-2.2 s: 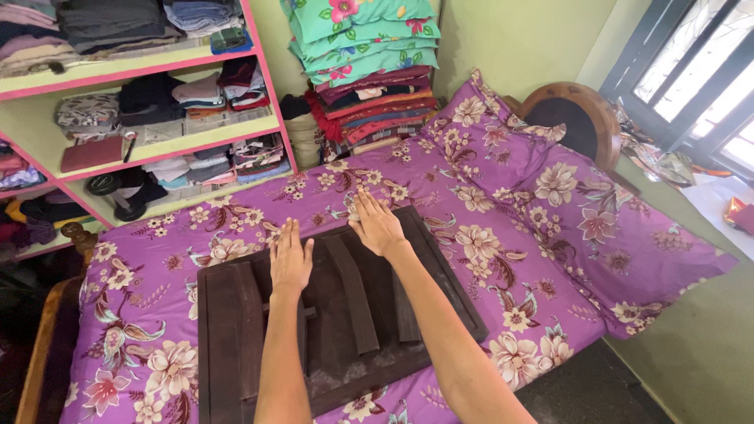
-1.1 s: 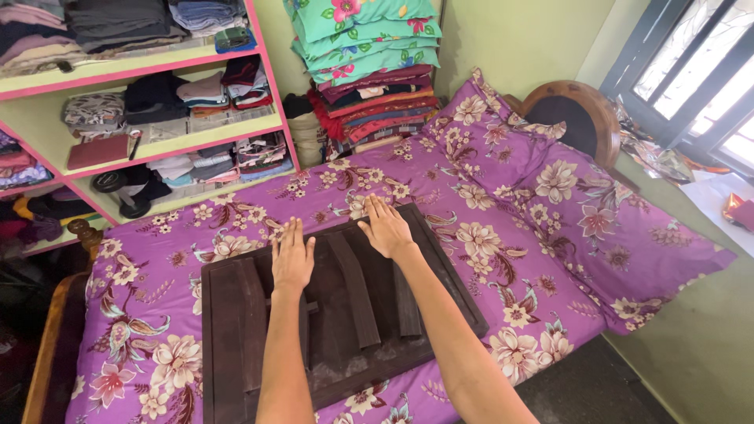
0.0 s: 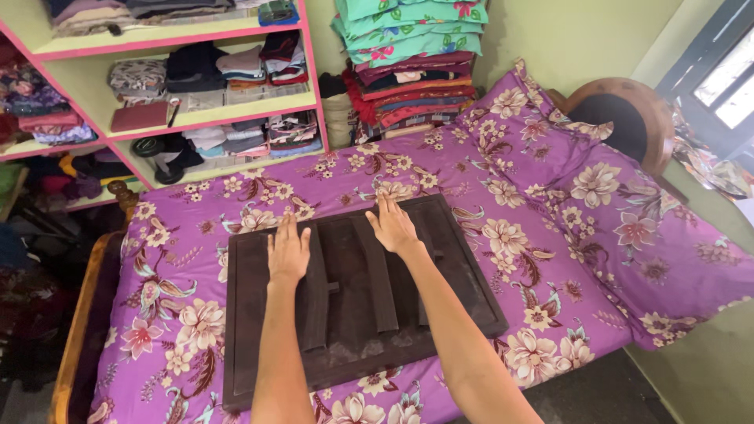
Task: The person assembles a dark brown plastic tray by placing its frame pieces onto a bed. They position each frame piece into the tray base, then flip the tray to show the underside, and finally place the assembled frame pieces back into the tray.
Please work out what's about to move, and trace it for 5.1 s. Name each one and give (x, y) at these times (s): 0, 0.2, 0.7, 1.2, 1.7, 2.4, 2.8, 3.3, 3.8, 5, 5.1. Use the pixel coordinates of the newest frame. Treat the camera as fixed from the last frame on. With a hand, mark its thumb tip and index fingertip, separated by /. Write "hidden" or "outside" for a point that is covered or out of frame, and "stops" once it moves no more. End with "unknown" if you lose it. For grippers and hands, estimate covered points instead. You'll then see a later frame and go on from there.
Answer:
dark brown bent frame piece: (278, 292) (278, 292) (278, 292) (278, 292) (278, 292) (278, 292) (283, 287) (279, 283) (280, 287) (146, 374) (139, 380)
left hand: (308, 230)/(291, 213) (292, 236)/(275, 220) (262, 261)/(247, 247) (252, 295)/(241, 282) (265, 312)/(241, 304) (273, 317)/(248, 301) (275, 301)/(257, 288) (290, 324)/(269, 317) (298, 321)/(269, 318) outside outside
right hand: (368, 213)/(383, 192) (355, 216)/(369, 196) (321, 234)/(332, 213) (305, 250)/(313, 233) (306, 298)/(315, 282) (286, 319)/(298, 304) (275, 319)/(301, 302) (271, 315)/(298, 298) (269, 316)/(296, 301) outside/(158, 391) outside/(151, 394)

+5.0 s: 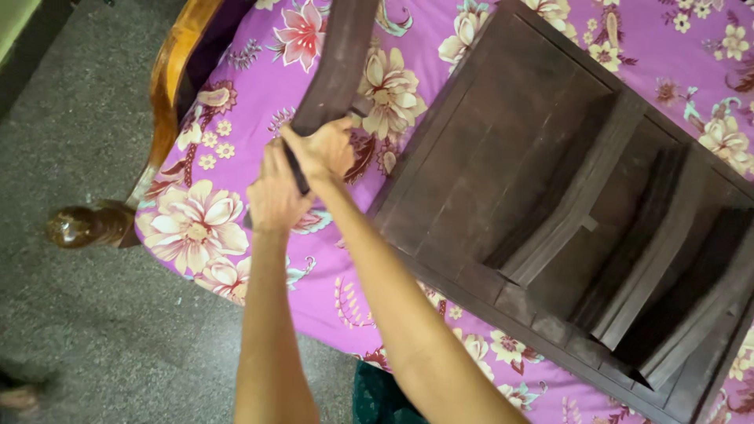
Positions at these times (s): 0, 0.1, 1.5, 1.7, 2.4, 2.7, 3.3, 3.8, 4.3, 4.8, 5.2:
dark brown bent frame piece: (333, 82) (321, 82) (297, 122) stops
dark brown bent frame piece: (578, 200) (578, 200) (578, 200) (578, 200) (578, 200) (578, 200) (583, 204) (584, 203) (579, 199) (536, 176) (487, 157)
left hand: (319, 183)/(277, 142) (311, 181)/(265, 140) (387, 173)/(381, 136) (445, 189)/(456, 148) (538, 227)/(553, 194) (570, 255)/(567, 202) (571, 263)/(573, 219) (573, 261)/(571, 221) (568, 260)/(564, 220) (527, 240)/(521, 197) (483, 222)/(471, 179)
right hand: (280, 127)/(340, 126) (269, 126)/(332, 122) (424, 173)/(437, 144) (486, 186)/(504, 161) (582, 233)/(604, 210) (581, 238)/(602, 219) (579, 242)/(591, 224) (582, 245)/(589, 224) (576, 245)/(584, 223) (543, 222)/(549, 195) (503, 201)/(505, 175)

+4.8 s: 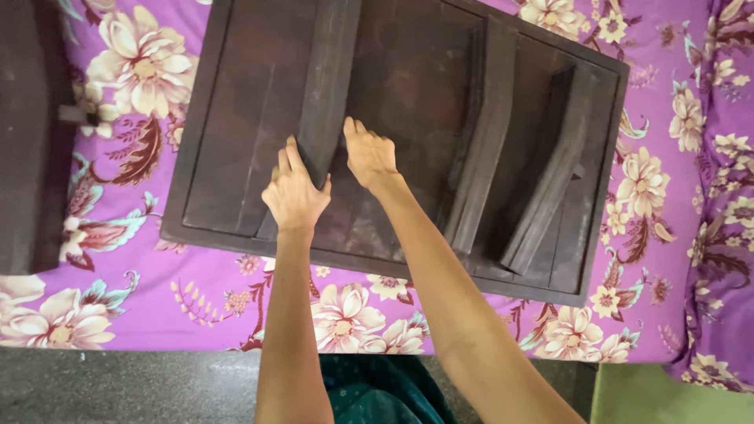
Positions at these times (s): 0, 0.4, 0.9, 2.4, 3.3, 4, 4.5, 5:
dark brown bent frame piece: (323, 106) (258, 104) (140, 123) (35, 142) (123, 135) (60, 154) (47, 153) (86, 170)
left hand: (328, 179)/(290, 137) (267, 177)/(217, 137) (160, 202)/(85, 169) (65, 213)/outside (144, 211)/(67, 179) (88, 212)/(2, 185) (86, 185)/(15, 187) (243, 152)/(190, 125)
right hand: (357, 152)/(351, 121) (303, 146)/(292, 117) (205, 167)/(182, 138) (102, 164)/(95, 149) (168, 180)/(173, 167) (108, 178)/(116, 166) (175, 135)/(178, 117) (314, 136)/(323, 110)

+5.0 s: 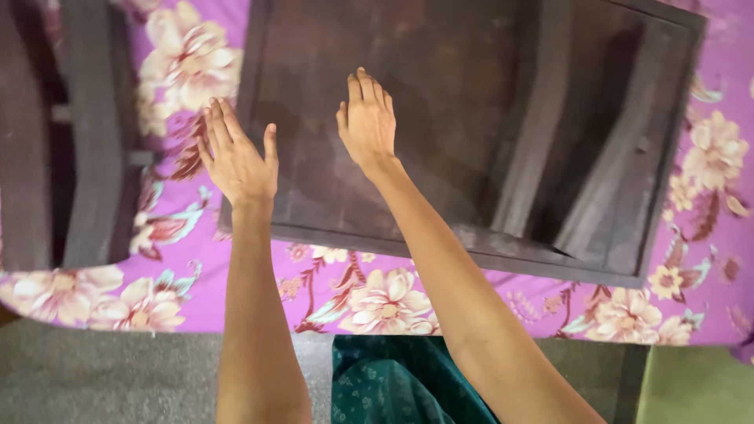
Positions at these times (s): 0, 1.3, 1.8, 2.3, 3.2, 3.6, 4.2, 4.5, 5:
dark brown bent frame piece: (542, 106) (542, 106) (541, 101) (539, 104) (455, 99) (435, 98) (332, 98) (246, 112) (172, 131)
dark brown bent frame piece: (619, 141) (619, 141) (628, 129) (621, 128) (536, 120) stops
left hand: (273, 126)/(217, 99) (538, 172)/(525, 118) (533, 167)/(539, 118) (534, 167)/(542, 118) (460, 160)/(448, 124) (446, 166)/(408, 139) (343, 172)/(301, 146) (272, 186)/(210, 159) (195, 205)/(120, 169)
right hand: (345, 105)/(353, 76) (554, 157)/(589, 137) (565, 172)/(635, 156) (562, 172)/(631, 153) (454, 154)/(481, 125) (406, 138)/(458, 119) (299, 140)/(357, 119) (224, 150)/(280, 120) (178, 167)/(204, 131)

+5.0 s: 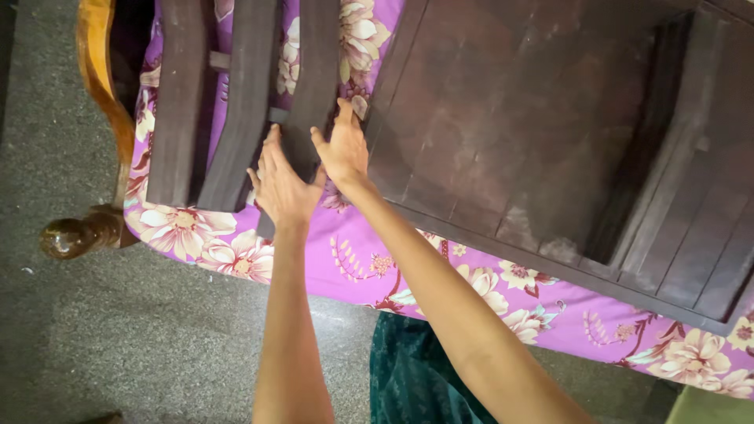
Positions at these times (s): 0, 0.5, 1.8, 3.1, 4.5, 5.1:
dark brown bent frame piece: (313, 94) (308, 113) (308, 113) (308, 113) (308, 113) hidden
dark brown bent frame piece: (677, 141) (677, 141) (677, 141) (592, 114) (342, 95) (302, 97)
left hand: (324, 168)/(273, 124) (329, 152)/(269, 111) (570, 150)/(566, 106) (604, 176)/(556, 139) (344, 152)/(310, 115) (299, 145)/(271, 129)
right hand: (313, 130)/(342, 98) (334, 135)/(352, 101) (612, 166)/(688, 150) (594, 187)/(626, 166) (319, 162)/(362, 139) (294, 170)/(318, 149)

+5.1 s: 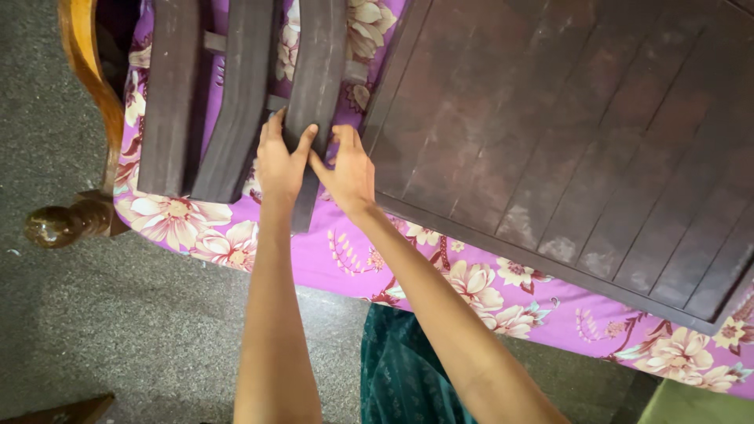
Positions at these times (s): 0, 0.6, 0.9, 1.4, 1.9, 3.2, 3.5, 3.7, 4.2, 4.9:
dark brown rectangular tray base: (565, 130) (565, 130) (565, 130) (565, 130) (565, 130) (527, 169) (546, 164) (553, 164) (596, 167) (679, 238)
left hand: (314, 125)/(283, 106) (340, 130)/(281, 109) (380, 149)/(349, 119) (486, 224)/(489, 173) (548, 258)/(563, 207) (508, 267)/(529, 249) (503, 271)/(527, 255) (504, 271)/(522, 256) (532, 293)/(555, 282) (675, 417)/outside
right hand: (308, 152)/(334, 130) (382, 150)/(380, 143) (425, 166)/(423, 158) (505, 195)/(527, 165) (552, 262)/(576, 219) (530, 278)/(530, 260) (541, 282)/(542, 266) (547, 288)/(548, 270) (582, 315)/(589, 294) (747, 419)/outside

